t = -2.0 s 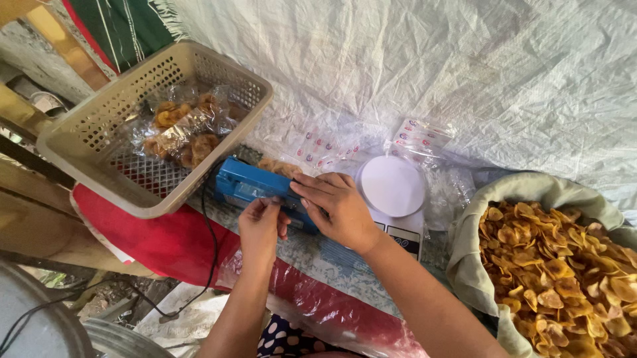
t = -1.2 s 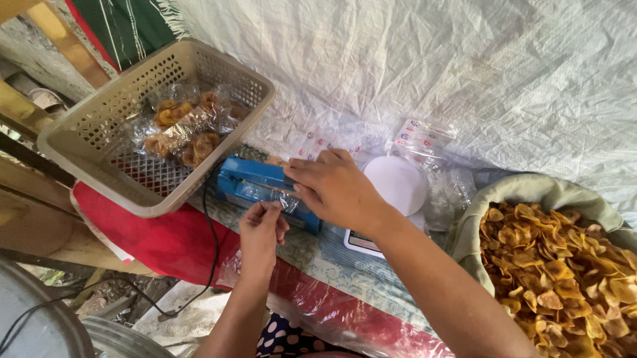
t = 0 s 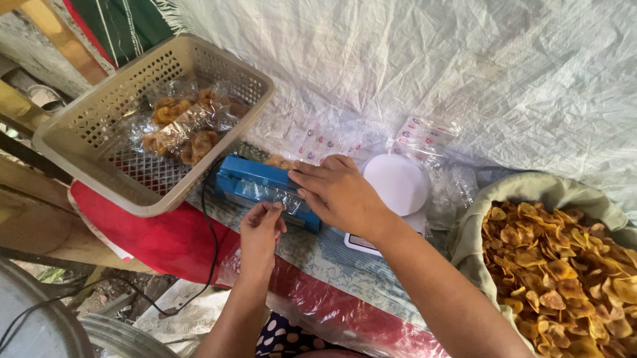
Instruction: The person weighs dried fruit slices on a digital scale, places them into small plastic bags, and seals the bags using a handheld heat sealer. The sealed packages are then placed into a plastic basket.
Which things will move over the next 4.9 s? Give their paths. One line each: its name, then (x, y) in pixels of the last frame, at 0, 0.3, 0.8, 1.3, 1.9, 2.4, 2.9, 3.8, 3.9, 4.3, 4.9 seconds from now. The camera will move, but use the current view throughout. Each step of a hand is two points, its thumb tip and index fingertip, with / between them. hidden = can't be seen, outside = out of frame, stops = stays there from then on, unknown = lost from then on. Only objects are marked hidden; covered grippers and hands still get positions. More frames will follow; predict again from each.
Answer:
clear bag filled with dried fruit slices: (278, 174) (289, 184) (396, 199) (417, 204) (404, 206) (399, 208) (379, 185) (275, 191) (281, 197) (277, 194) (276, 194)
left hand: (279, 204)/(281, 212) (282, 206)/(286, 210) (396, 180)/(399, 191) (408, 189)/(412, 186) (395, 192)/(393, 178) (393, 185)/(397, 180) (307, 210)/(319, 206) (274, 206)/(267, 193) (277, 206)/(265, 194) (281, 206)/(264, 192) (284, 206)/(261, 191)
right hand: (307, 197)/(292, 176) (300, 188)/(290, 165) (389, 210)/(387, 176) (410, 205)/(404, 190) (408, 193)/(397, 180) (401, 206)/(391, 189) (386, 170)/(382, 167) (293, 226)/(280, 188) (294, 221)/(284, 182) (293, 207)/(279, 180) (294, 193)/(282, 171)

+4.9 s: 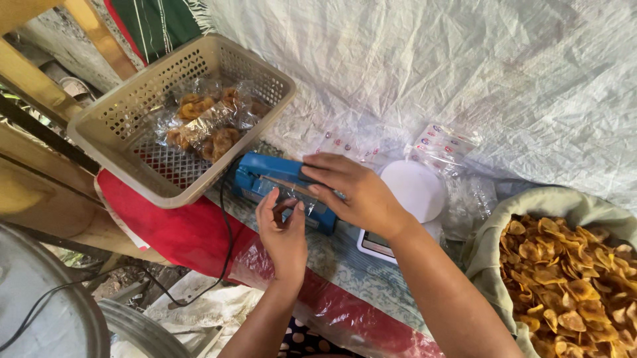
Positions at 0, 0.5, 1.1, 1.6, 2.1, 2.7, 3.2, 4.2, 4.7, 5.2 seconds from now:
clear bag filled with dried fruit slices: (295, 193) (294, 182) (300, 173) (299, 171) (299, 170) (302, 172) (302, 171) (302, 171) (327, 191) (441, 207)
blue heat sealer: (283, 188) (284, 188) (285, 189) (287, 189) (284, 189) (286, 190) (285, 189) (288, 189) (295, 193) (295, 193)
left hand: (301, 206)/(280, 189) (304, 207)/(282, 189) (305, 206)/(283, 189) (281, 200)/(284, 199) (291, 197)/(295, 207) (289, 196)/(296, 204) (289, 197)/(296, 205) (294, 198)/(299, 205) (309, 196)/(315, 200) (440, 175)/(438, 178)
right hand: (315, 193)/(304, 170) (322, 199)/(312, 176) (329, 203)/(317, 183) (328, 201)/(321, 184) (326, 202)/(318, 185) (328, 201)/(320, 184) (328, 201)/(320, 184) (330, 201)/(323, 185) (337, 189)/(334, 150) (435, 207)/(428, 202)

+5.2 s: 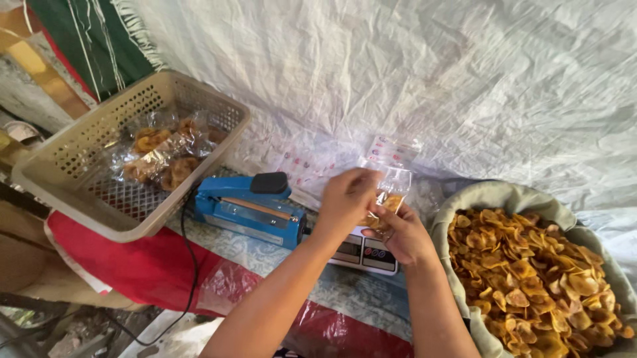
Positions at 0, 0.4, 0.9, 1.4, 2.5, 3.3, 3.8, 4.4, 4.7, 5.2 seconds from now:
clear bag filled with dried fruit slices: (384, 206) (377, 211) (370, 212) (351, 128) (159, 135) stops
small clear plastic bag: hidden hidden hidden (419, 186) (437, 177) (403, 174) (348, 173) (403, 189) (404, 204) (424, 213)
left hand: (377, 177)/(378, 180) (366, 208)/(370, 196) (366, 210)/(368, 200) (340, 114)/(344, 104) (403, 166)/(387, 136) (370, 169)/(368, 170) (345, 161)/(345, 161) (385, 185)/(384, 178) (397, 200)/(400, 201) (419, 222)/(410, 220)
right hand: (384, 207)/(379, 204) (379, 207)/(368, 202) (378, 210)/(366, 202) (439, 187)/(424, 180) (467, 164)/(461, 162) (458, 185)/(460, 170) (403, 179)/(437, 159) (441, 194)/(441, 179) (441, 204)/(442, 186) (428, 215)/(441, 202)

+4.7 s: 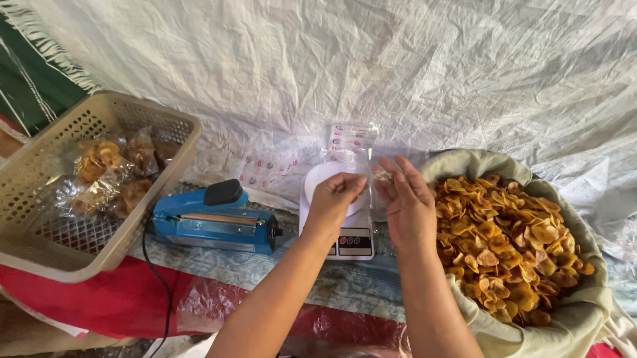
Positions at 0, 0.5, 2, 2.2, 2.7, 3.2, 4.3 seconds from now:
small clear plastic bag: (368, 183) (387, 188) (399, 194) (405, 199) (398, 186) (400, 197) (392, 193)
left hand: (362, 180)/(365, 180) (384, 198)/(375, 197) (394, 211)/(404, 189) (395, 210)/(410, 191) (387, 192)/(404, 171) (397, 205)/(413, 184) (382, 197)/(399, 178)
right hand: (402, 176)/(401, 159) (390, 189)/(400, 175) (422, 203)/(407, 190) (426, 204)/(407, 189) (477, 229)/(482, 224) (460, 204)/(451, 193) (479, 214)/(477, 210)

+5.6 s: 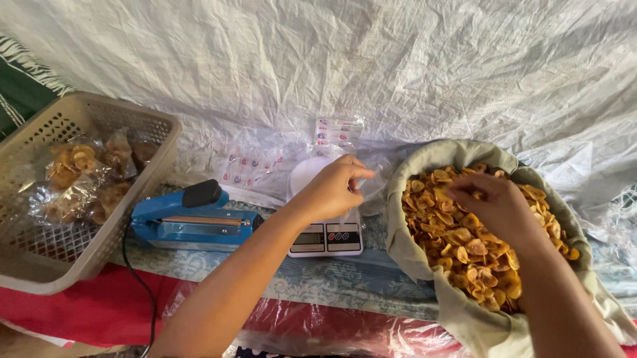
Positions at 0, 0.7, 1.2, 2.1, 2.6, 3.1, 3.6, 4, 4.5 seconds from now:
small clear plastic bag: (368, 187) (361, 186) (369, 191) (363, 193) (362, 192) (353, 185) (365, 192) (369, 191) (359, 190)
left hand: (358, 198)/(373, 176) (349, 190)/(362, 170) (362, 200)/(375, 181) (355, 200)/(369, 180) (354, 199)/(367, 180) (348, 187)/(360, 166) (356, 197)/(371, 177) (358, 199)/(375, 180) (354, 196)/(366, 176)
right hand: (450, 196)/(448, 188) (443, 220)/(443, 210) (408, 184)/(388, 175) (459, 222)/(469, 208) (406, 194)/(400, 185) (447, 220)/(452, 216) (459, 234)/(462, 231) (440, 198)/(432, 183) (418, 199)/(413, 188)

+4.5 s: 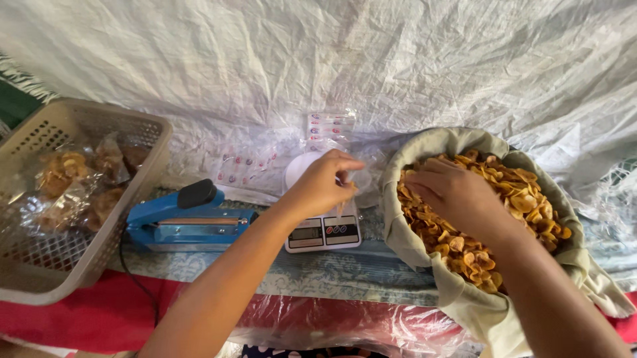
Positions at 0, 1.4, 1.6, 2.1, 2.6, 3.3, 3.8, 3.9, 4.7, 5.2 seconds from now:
small clear plastic bag: (355, 184) (358, 187) (361, 186) (364, 187) (358, 192) (353, 181) (357, 186) (360, 188) (355, 183) (367, 190)
left hand: (351, 190)/(362, 169) (355, 192)/(365, 171) (355, 193)/(368, 171) (358, 192)/(369, 170) (352, 188)/(361, 169) (351, 181)/(362, 160) (358, 190)/(368, 167) (359, 193)/(371, 171) (354, 185)/(365, 163) (364, 190)/(375, 169)
right hand: (414, 190)/(409, 180) (459, 228)/(452, 220) (463, 210)/(452, 200) (400, 177)/(385, 168) (379, 181)/(361, 165) (469, 212)/(466, 207) (473, 201)/(469, 194) (445, 188)/(439, 181) (468, 217)/(463, 207) (392, 185)/(377, 167)

